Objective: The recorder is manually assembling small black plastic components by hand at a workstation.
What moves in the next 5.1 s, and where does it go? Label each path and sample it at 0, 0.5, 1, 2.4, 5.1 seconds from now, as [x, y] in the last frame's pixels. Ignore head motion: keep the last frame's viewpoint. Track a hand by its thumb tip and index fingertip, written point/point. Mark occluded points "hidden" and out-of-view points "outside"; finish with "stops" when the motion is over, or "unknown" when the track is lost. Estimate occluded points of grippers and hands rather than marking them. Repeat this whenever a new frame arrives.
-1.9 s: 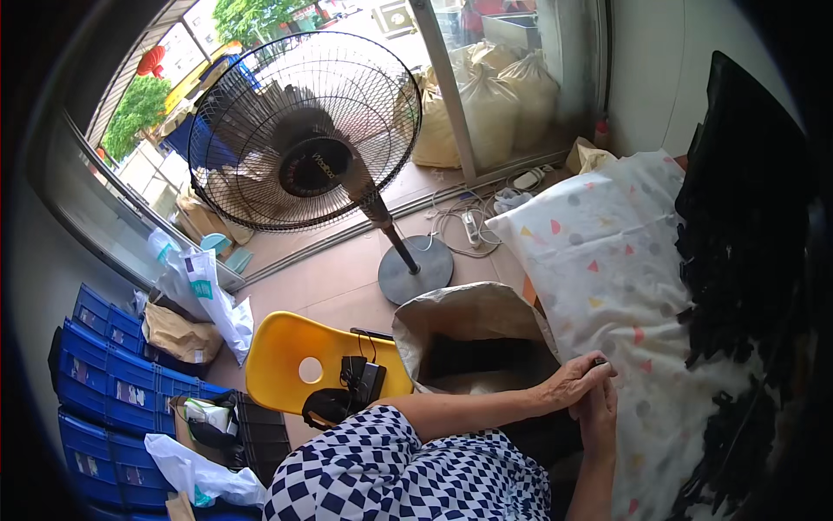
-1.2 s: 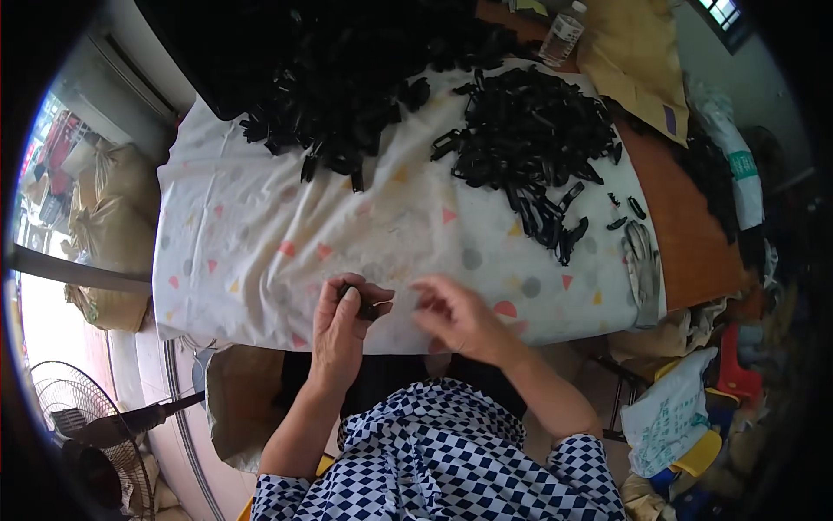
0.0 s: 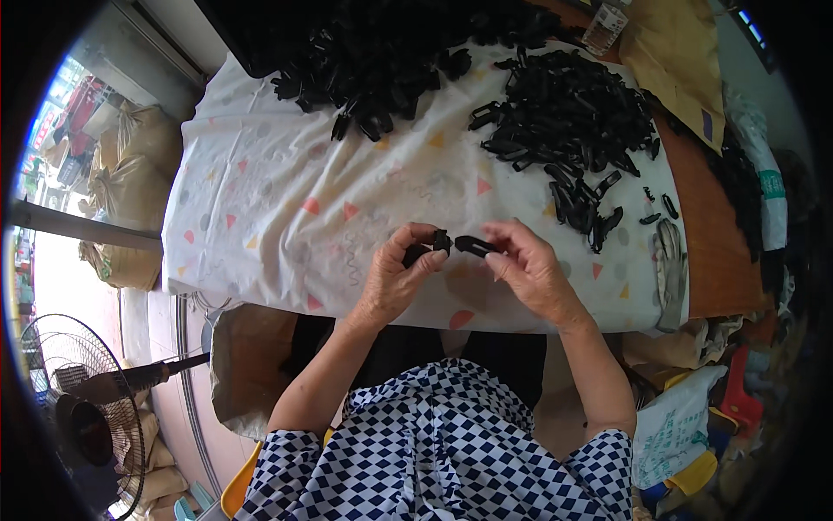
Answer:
black plastic clip body: [426, 249] [421, 264] [423, 275] [356, 301] hidden
black plastic clip lever: [476, 246] [465, 265] [460, 263] [376, 298] hidden
left hand: [444, 256]/[437, 238] [434, 271]/[428, 252] [438, 282]/[433, 262] [352, 301]/[357, 285] outside/[281, 514]
right hand: [489, 260]/[482, 233] [472, 276]/[462, 252] [461, 256]/[466, 251] [378, 270]/[369, 306] [651, 214]/[647, 201]

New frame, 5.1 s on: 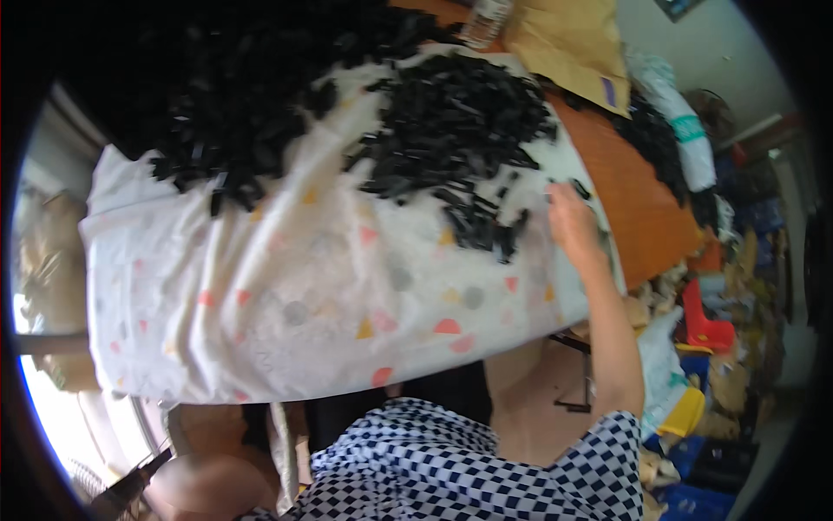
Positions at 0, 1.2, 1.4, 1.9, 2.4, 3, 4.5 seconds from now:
black plastic clip body: hidden [334, 290] [358, 317] [366, 336] [375, 351] [373, 315] [385, 253]
black plastic clip lever: hidden [387, 306] [387, 320] [385, 336] [387, 349] hidden hidden
right hand: [559, 204]/[552, 192] [394, 302]/[389, 295] [395, 314]/[388, 308] [395, 329]/[392, 321] [393, 346]/[401, 344] [391, 317]/[375, 339] [506, 221]/[513, 208]

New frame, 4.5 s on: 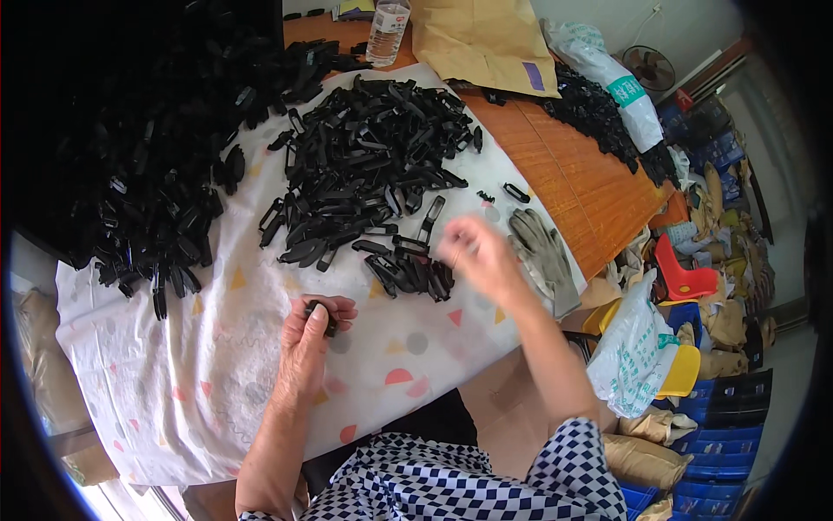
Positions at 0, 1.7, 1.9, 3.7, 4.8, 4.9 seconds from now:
black plastic clip body: [320, 317] [340, 313] [339, 314] hidden hidden hidden
black plastic clip body: hidden hidden hidden [213, 360] [314, 404] [314, 404]
black plastic clip lever: hidden hidden hidden [391, 292] [328, 401] [327, 401]
pile of black plastic clip levers: [371, 163] [376, 163] [369, 166] [375, 206] stops
left hand: [321, 307]/[337, 309] [353, 316]/[358, 312] [353, 315]/[357, 310] [212, 331]/[206, 311] [326, 408]/[317, 387] [326, 409]/[318, 388]
right hand: [442, 249]/[448, 232] [444, 94]/[446, 92] [431, 124]/[433, 113] [381, 295]/[381, 291] [332, 398]/[331, 392] [332, 400]/[331, 394]

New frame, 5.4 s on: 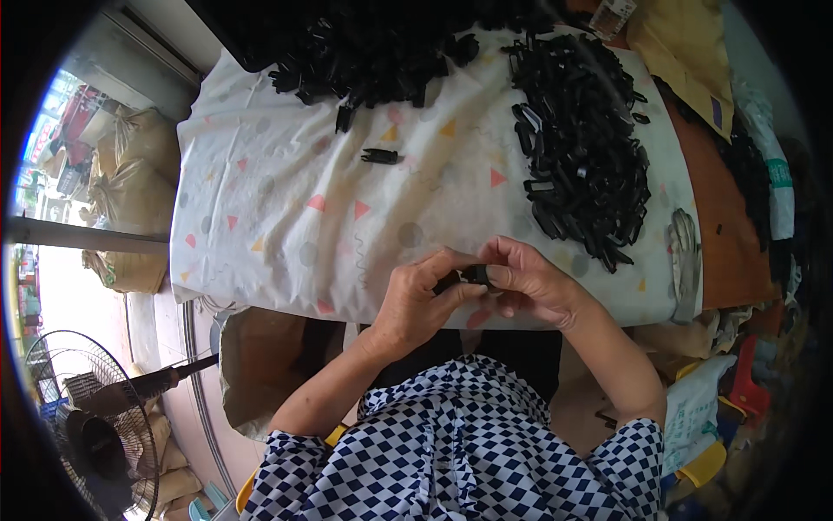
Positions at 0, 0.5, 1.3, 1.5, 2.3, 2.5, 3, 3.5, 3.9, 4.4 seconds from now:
black plastic clip body: [453, 279] [426, 308] [334, 351] hidden hidden hidden hidden hidden hidden hidden
black plastic clip lever: [479, 275] [437, 313] hidden hidden hidden hidden hidden hidden hidden hidden
black plastic clip body: [380, 156] [380, 156] [380, 156] [380, 156] [419, 224] [439, 254] [446, 253] [452, 270] [472, 307] [515, 302]
black plastic clip lever: hidden hidden hidden hidden [504, 222] [499, 218] [479, 244] [470, 269] [480, 305] [518, 310]
left hand: [476, 289]/[476, 265] [439, 319]/[447, 299] [354, 360]/[349, 346] [307, 356]/[298, 338] [428, 242]/[427, 208] [443, 268]/[450, 239] [449, 267]/[450, 244] [453, 286]/[455, 261] [470, 318]/[469, 301] [511, 316]/[511, 292]
right hand: [486, 269]/[480, 269] [447, 309]/[415, 318] [454, 330]/[455, 298] [521, 243]/[536, 224] [501, 235]/[509, 222] [493, 238]/[499, 220] [489, 242]/[493, 233] [474, 269]/[479, 261] [483, 305]/[488, 306] [530, 313]/[478, 299]

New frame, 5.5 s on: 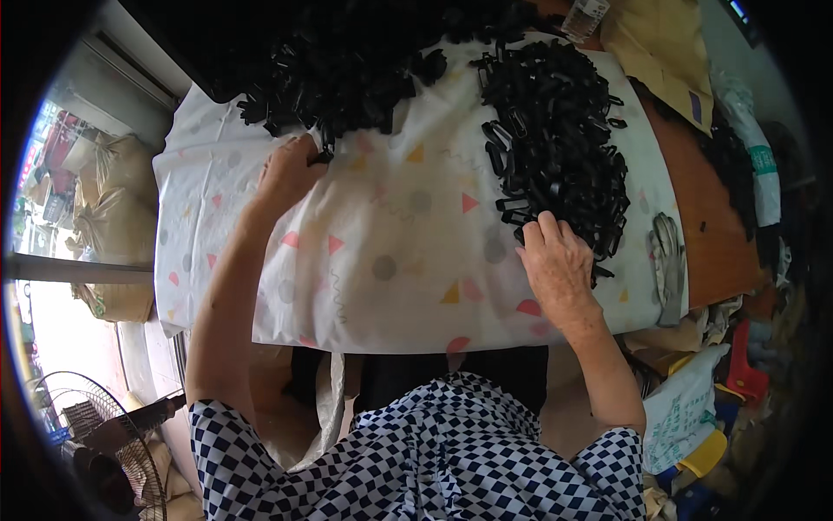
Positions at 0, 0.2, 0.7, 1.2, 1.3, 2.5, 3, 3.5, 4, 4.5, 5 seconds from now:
black plastic clip body: [318, 158] [328, 174] [434, 271] [452, 288] [452, 292] [437, 281] hidden hidden hidden hidden hidden
black plastic clip lever: hidden hidden [499, 269] [482, 289] [479, 293] [449, 289] hidden hidden hidden hidden hidden
black plastic clip body: hidden hidden [323, 145] [323, 145] [323, 145] [323, 145] [324, 146] [333, 156] [453, 273] [465, 279] [452, 311]
black plastic clip lever: hidden hidden hidden hidden hidden hidden hidden [513, 201] [498, 263] [492, 284] [460, 306]
left hand: [320, 164]/[309, 158] [326, 184]/[317, 165] [448, 283]/[447, 260] [461, 301]/[462, 278] [459, 306]/[461, 282] [443, 296]/[458, 274] [321, 149]/[312, 147] [340, 171]/[330, 151] [463, 283]/[465, 260] [458, 291]/[455, 267] [447, 319]/[445, 296]
right hand: [526, 249]/[536, 241] [528, 252]/[537, 249] [493, 268]/[497, 251] [485, 285]/[488, 278] [483, 290]/[486, 283] [463, 285]/[426, 301] [503, 234]/[502, 215] [516, 212]/[514, 202] [520, 254]/[519, 246] [500, 289]/[494, 273] [464, 307]/[470, 301]

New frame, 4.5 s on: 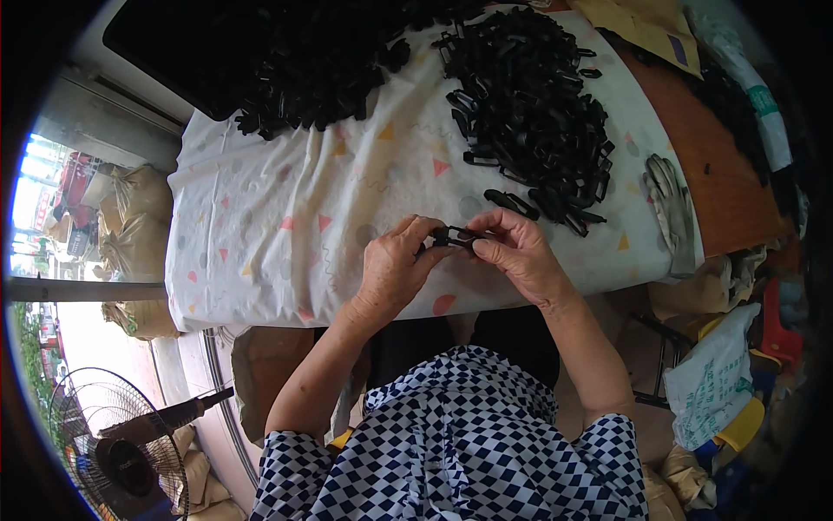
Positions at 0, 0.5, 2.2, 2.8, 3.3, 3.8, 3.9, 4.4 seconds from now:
black plastic clip body: [440, 236] [426, 266] hidden hidden hidden hidden hidden hidden
black plastic clip lever: [469, 238] [441, 265] hidden hidden hidden hidden hidden hidden
black plastic clip lever: [502, 201] [502, 201] [491, 202] [464, 193] [484, 175] [502, 208] [500, 218] [499, 222]
black plastic clip body: hidden hidden hidden hidden hidden [391, 202] [392, 203] [411, 236]
handful of black plastic clip bodies: hidden hidden hidden [374, 66] [362, 132] [362, 158] [360, 158] [357, 168]
left hand: [441, 252]/[435, 229] [431, 280]/[425, 256] [348, 158]/[338, 129] [398, 72]/[391, 56] [391, 127]/[385, 106] [382, 192]/[386, 180] [375, 206]/[380, 200] [413, 247]/[411, 222]
right hand: [477, 242]/[470, 227] [444, 265]/[451, 260] [507, 212]/[503, 200] [477, 210]/[473, 194] [484, 185]/[480, 168] [519, 214]/[508, 199] [523, 228]/[506, 214] [504, 235]/[506, 209]

